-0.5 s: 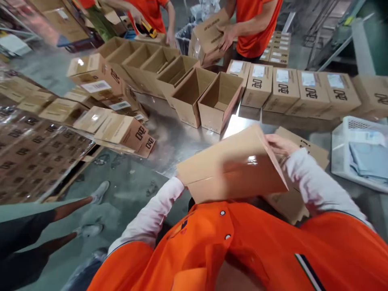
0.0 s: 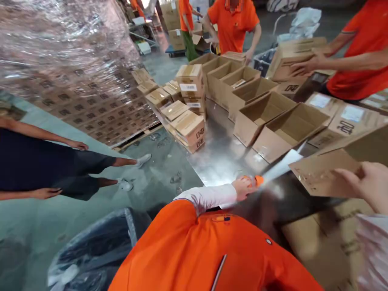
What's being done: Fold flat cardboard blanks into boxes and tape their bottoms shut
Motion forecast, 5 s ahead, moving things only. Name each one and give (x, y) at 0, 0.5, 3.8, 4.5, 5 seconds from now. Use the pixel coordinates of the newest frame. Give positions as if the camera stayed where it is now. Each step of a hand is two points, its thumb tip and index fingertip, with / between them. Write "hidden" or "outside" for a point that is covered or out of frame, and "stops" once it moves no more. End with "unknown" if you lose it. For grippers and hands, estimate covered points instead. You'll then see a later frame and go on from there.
brown cardboard shipping box: (346, 163) (266, 116) (286, 65) stops
small barcode-labelled carton: hidden hidden (240, 49) (250, 79) (250, 80)
small barcode-labelled carton: hidden hidden (268, 14) (268, 59) (262, 59)
left hand: (249, 195)/(257, 189) (182, 130)/(186, 131) (231, 56)/(231, 58) (246, 76)/(247, 82) (244, 79)/(249, 81)
right hand: (323, 169)/(344, 178) (246, 129)/(250, 127) outside/(282, 5) (266, 51)/(277, 62) (257, 53)/(268, 62)

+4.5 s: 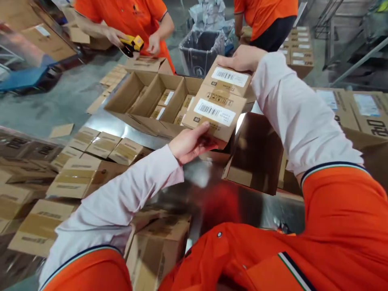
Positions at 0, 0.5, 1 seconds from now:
small barcode-labelled carton: (228, 79) (219, 83) (226, 90)
left hand: (209, 124)/(215, 128) (211, 133)/(222, 134) (199, 115)/(208, 124)
right hand: (214, 61)/(236, 74) (201, 68)/(223, 76) (217, 71)/(229, 77)

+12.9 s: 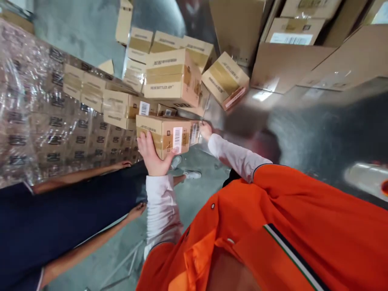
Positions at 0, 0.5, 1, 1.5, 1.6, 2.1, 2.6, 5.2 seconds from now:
small barcode-labelled carton: (164, 135) (180, 155) (265, 141) hidden hidden hidden hidden outside
small barcode-labelled carton: (194, 133) (209, 142) (305, 155) hidden hidden hidden hidden outside
left hand: (173, 151)/(144, 131) (186, 169)/(162, 149) unknown
right hand: (197, 119)/(197, 123) (217, 144)/(222, 135) (356, 148)/(316, 133) unknown

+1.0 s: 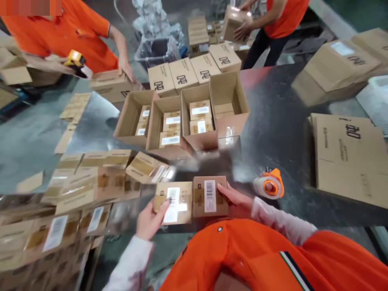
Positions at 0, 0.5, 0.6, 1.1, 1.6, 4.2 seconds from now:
small barcode-labelled carton: (173, 203) (215, 32) (216, 40) (220, 35) (242, 59) (219, 100)
small barcode-labelled carton: (210, 196) (229, 85) (227, 88) (227, 85) (248, 97) (221, 117)
right hand: (215, 184)/(212, 177) (234, 89)/(234, 92) (235, 90)/(235, 93) (233, 92)/(232, 97) (247, 102)/(244, 108) (243, 132)/(250, 134)

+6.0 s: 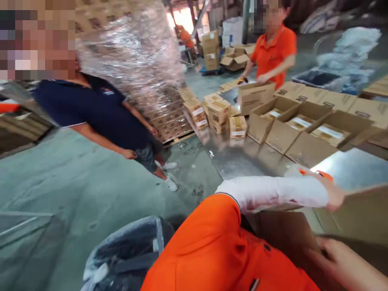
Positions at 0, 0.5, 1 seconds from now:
printed cardboard box blank: (291, 238) (318, 233) (349, 226)

